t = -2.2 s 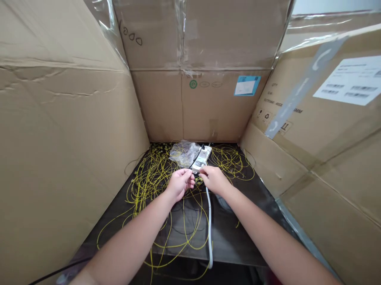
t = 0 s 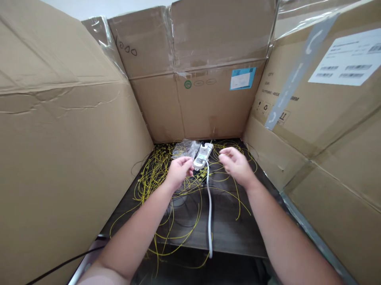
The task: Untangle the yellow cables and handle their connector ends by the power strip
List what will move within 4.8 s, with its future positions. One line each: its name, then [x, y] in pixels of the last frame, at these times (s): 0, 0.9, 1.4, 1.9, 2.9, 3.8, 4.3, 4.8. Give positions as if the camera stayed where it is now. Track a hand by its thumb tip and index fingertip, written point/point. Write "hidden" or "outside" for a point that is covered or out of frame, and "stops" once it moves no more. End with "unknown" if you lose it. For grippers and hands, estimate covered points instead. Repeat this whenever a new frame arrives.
yellow cable with connector: [212, 162] [226, 151] [204, 168] [230, 136] hidden hidden hidden hidden
left hand: [195, 162]/[195, 162] [182, 159]/[183, 160] [204, 166]/[208, 166] [193, 164]/[196, 165] [169, 145]/[171, 145] [171, 158]/[164, 161] [177, 162]/[179, 162] [182, 165]/[175, 170]
right hand: [222, 158]/[223, 156] [271, 143]/[268, 147] [203, 171]/[202, 176] [240, 141]/[234, 145] [216, 177]/[213, 174] [219, 174]/[217, 174] stops

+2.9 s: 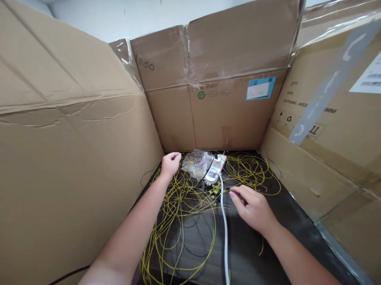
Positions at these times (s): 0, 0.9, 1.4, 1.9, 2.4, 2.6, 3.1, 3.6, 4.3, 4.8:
left hand: [181, 156]/[182, 155] [182, 168]/[174, 172] [188, 174]/[190, 174] [194, 178]/[185, 183] [189, 179]/[185, 182] [187, 175]/[183, 178] [187, 176]/[185, 180] [187, 175]/[187, 179] [188, 176]/[188, 174] [189, 177]/[190, 179]

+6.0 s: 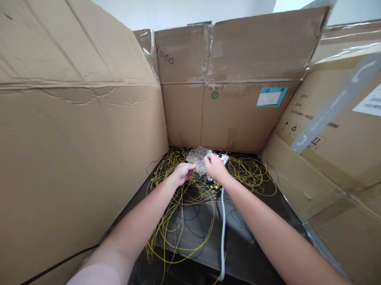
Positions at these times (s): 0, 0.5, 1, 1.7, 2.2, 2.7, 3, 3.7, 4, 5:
yellow cable with connector: [199, 164] [223, 139] [249, 123] [228, 163] [224, 186] [219, 193] [213, 187] [210, 184] [214, 186] [216, 188]
left hand: [198, 166]/[195, 168] [198, 166]/[195, 169] [197, 166]/[194, 169] [199, 171]/[193, 172] [226, 188]/[229, 186] [219, 188]/[218, 195] [211, 183]/[210, 188] [209, 180]/[210, 183] [215, 185]/[215, 188] [215, 184]/[216, 187]
right hand: [205, 159]/[204, 163] [257, 119]/[253, 119] outside/[366, 54] [246, 160]/[241, 158] [224, 190]/[220, 180] [222, 191]/[222, 192] [220, 184]/[218, 182] [214, 180]/[212, 180] [216, 185]/[215, 189] [219, 186]/[219, 191]

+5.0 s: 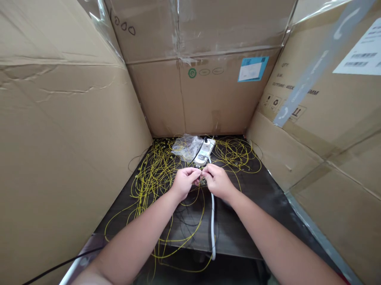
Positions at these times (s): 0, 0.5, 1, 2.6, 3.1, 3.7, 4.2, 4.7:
yellow cable with connector: [202, 175] [208, 167] [230, 167] [216, 163] [204, 169] [233, 144] [235, 149] [235, 149]
left hand: [200, 171]/[201, 174] [198, 170]/[199, 174] [199, 171]/[199, 175] [197, 169]/[198, 173] [198, 171]/[199, 174] [198, 169]/[200, 171] [203, 170]/[201, 172] [191, 155]/[193, 159]
right hand: [205, 172]/[205, 177] [228, 151]/[228, 155] [261, 142]/[263, 143] [230, 154]/[230, 154] [209, 169]/[210, 176] [242, 141]/[239, 145] [227, 138]/[236, 127] [229, 160]/[230, 155]

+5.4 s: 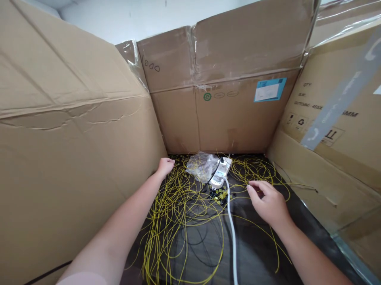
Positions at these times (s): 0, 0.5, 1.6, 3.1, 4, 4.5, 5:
left hand: [175, 162]/[176, 164] [174, 163]/[176, 162] [171, 170]/[169, 172] [188, 175]/[189, 174] [190, 176]/[192, 176] [188, 171]/[188, 171] [187, 171]/[186, 171]
right hand: [250, 186]/[248, 185] [250, 186]/[249, 185] [249, 188]/[248, 189] [247, 190]/[245, 192] stops

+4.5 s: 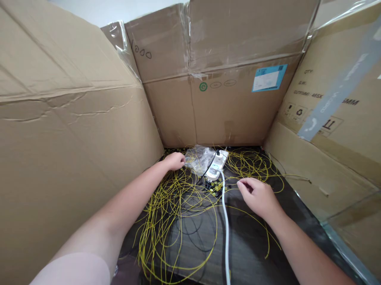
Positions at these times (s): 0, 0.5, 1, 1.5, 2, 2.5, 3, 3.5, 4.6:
yellow cable with connector: [182, 165] [181, 167] [182, 169] [184, 169] [182, 158] [206, 158] [224, 190] [221, 192] [216, 188]
left hand: [183, 164]/[184, 165] [183, 165]/[182, 165] [183, 168]/[184, 168] [184, 169]/[184, 170] [182, 156]/[182, 157] [214, 151]/[218, 145] [228, 189]/[228, 177] [226, 190]/[227, 192] [212, 178]/[213, 179]
right hand: [240, 183]/[238, 185] [239, 183]/[238, 185] [239, 183]/[238, 185] [240, 183]/[238, 185] [240, 183]/[238, 185] [236, 183]/[233, 180] [228, 192]/[226, 198] [223, 195]/[222, 197] [219, 185]/[216, 182]

